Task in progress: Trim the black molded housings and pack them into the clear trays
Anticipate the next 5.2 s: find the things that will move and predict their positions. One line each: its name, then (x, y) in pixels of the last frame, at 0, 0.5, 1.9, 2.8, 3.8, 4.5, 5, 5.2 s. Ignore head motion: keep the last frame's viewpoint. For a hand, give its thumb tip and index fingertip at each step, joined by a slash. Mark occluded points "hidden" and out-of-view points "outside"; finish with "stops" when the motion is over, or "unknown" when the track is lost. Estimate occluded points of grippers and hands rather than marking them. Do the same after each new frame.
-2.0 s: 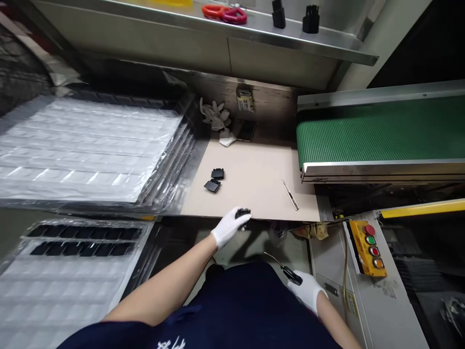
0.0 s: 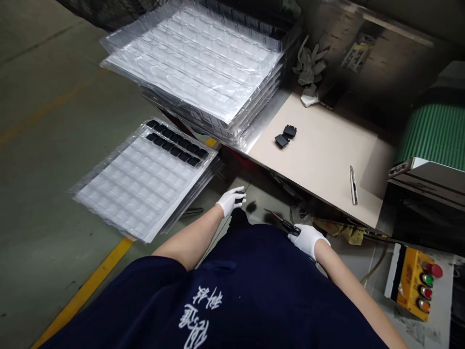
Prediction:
black molded housing: (239, 197) (240, 195) (299, 216) (308, 230) (306, 214) (267, 94) (267, 86) (283, 74)
black air blow gun: (289, 228) (288, 226) (348, 231) (356, 236) (356, 234) hidden hidden hidden
white wiping cloth: (310, 99) (310, 99) (310, 99) (310, 99) (310, 99) (310, 99) (305, 98) (300, 92)
left hand: (244, 192)/(245, 191) (245, 193)/(245, 190) (299, 224)/(312, 209) (319, 235)/(324, 226) (311, 214)/(315, 199) (278, 102)/(285, 97) (280, 84)/(286, 90) (295, 70)/(297, 83)
right hand: (289, 239)/(292, 241) (286, 235)/(290, 237) (320, 228)/(318, 223) (329, 232)/(327, 230) (353, 221)/(351, 220) (315, 109)/(312, 113) (316, 79)/(315, 90) (320, 61)/(320, 81)

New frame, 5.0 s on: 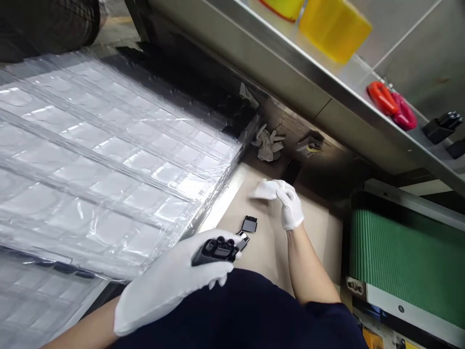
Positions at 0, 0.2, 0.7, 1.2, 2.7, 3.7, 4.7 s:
black molded housing: (216, 252) (238, 236) (243, 252) (240, 254) (239, 259) (247, 259) (246, 260)
white wiping cloth: (265, 191) (261, 219) (268, 264) (259, 263) (255, 264) (269, 265) (270, 260)
left hand: (235, 259)/(243, 240) (254, 242)/(257, 241) (251, 254)/(253, 271) (255, 261)/(253, 271) (256, 268)/(255, 265) (257, 264)/(260, 286) (260, 264)/(256, 290)
right hand: (276, 186)/(276, 192) (282, 216)/(283, 226) (269, 243)/(274, 235) (253, 248)/(262, 279) (251, 258)/(257, 283) (275, 255)/(270, 276) (277, 254)/(267, 266)

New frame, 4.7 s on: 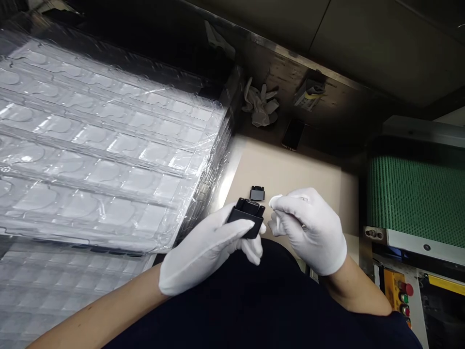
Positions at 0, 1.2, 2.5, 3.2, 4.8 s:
black molded housing: (246, 218) (243, 218) (239, 232) (242, 262) (146, 298)
white wiping cloth: (276, 217) (276, 175) (260, 137) stops
left hand: (261, 219)/(261, 244) (227, 194)/(255, 220) (254, 273)/(264, 254) outside/(287, 328) outside
right hand: (282, 209)/(272, 222) (283, 151)/(277, 150) (257, 274)/(257, 265) outside outside

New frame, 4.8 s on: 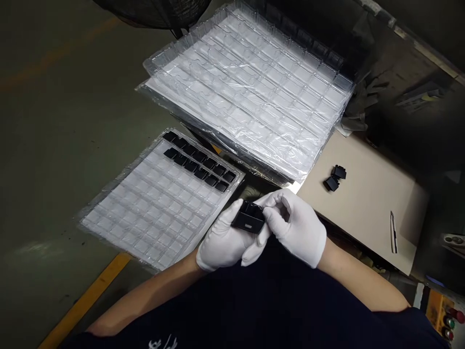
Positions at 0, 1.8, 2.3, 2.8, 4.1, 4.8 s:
black molded housing: (248, 217) (163, 149) stops
black molded housing: (331, 183) (331, 183) (329, 186) (334, 217) (291, 221) (296, 229)
black air blow gun: hidden hidden hidden (409, 309) (356, 285) (353, 284)
left hand: (244, 197)/(272, 237) (239, 194)/(242, 184) (337, 187)/(328, 187) (342, 224)/(332, 218) (298, 223)/(295, 218) (301, 234)/(299, 227)
right hand: (262, 205)/(267, 209) (292, 251)/(292, 254) unknown

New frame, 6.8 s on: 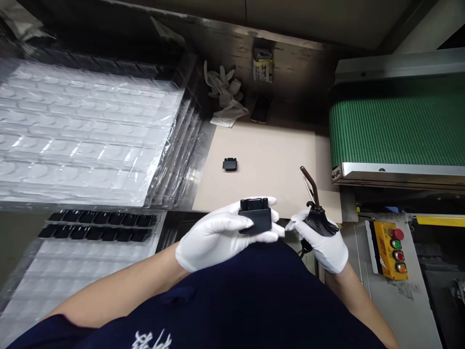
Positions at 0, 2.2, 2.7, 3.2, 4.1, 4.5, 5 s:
black molded housing: (255, 216) (248, 186) (188, 169) (182, 164) (221, 177) (223, 180) (226, 181)
white wiping cloth: (228, 115) (228, 115) (228, 115) (224, 115) (249, 178) (247, 180) (244, 178)
left hand: (250, 224)/(273, 202) (237, 185)/(260, 165) (174, 160)/(209, 154) (173, 160)/(199, 154) (215, 159)/(246, 177) (221, 166)/(244, 187) (227, 168)/(246, 184)

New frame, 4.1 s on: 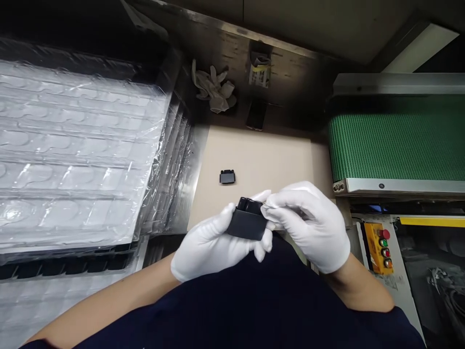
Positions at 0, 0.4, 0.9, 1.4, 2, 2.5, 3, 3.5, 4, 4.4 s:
black molded housing: (247, 220) (248, 222) (250, 221) (250, 220) (249, 223) (250, 225) (256, 221) (253, 224) (255, 227) (257, 226)
white wiping cloth: (272, 213) (264, 210) (259, 207) (261, 207) (290, 211) (269, 224) (270, 215) (288, 216) (268, 220) (269, 217)
left hand: (238, 200)/(273, 217) (243, 204)/(273, 229) (247, 204)/(272, 223) (248, 203)/(272, 223) (239, 199)/(281, 216) (243, 199)/(275, 237) (249, 204)/(277, 232) (243, 199)/(277, 233) (251, 206)/(278, 234) (253, 204)/(277, 240)
right hand: (268, 210)/(268, 217) (257, 215)/(266, 241) (257, 210)/(266, 230) (254, 205)/(264, 227) (290, 203)/(288, 198) (272, 218)/(266, 237) (272, 213)/(275, 234) (288, 208)/(283, 213) (267, 217)/(279, 242) (270, 215)/(275, 237)

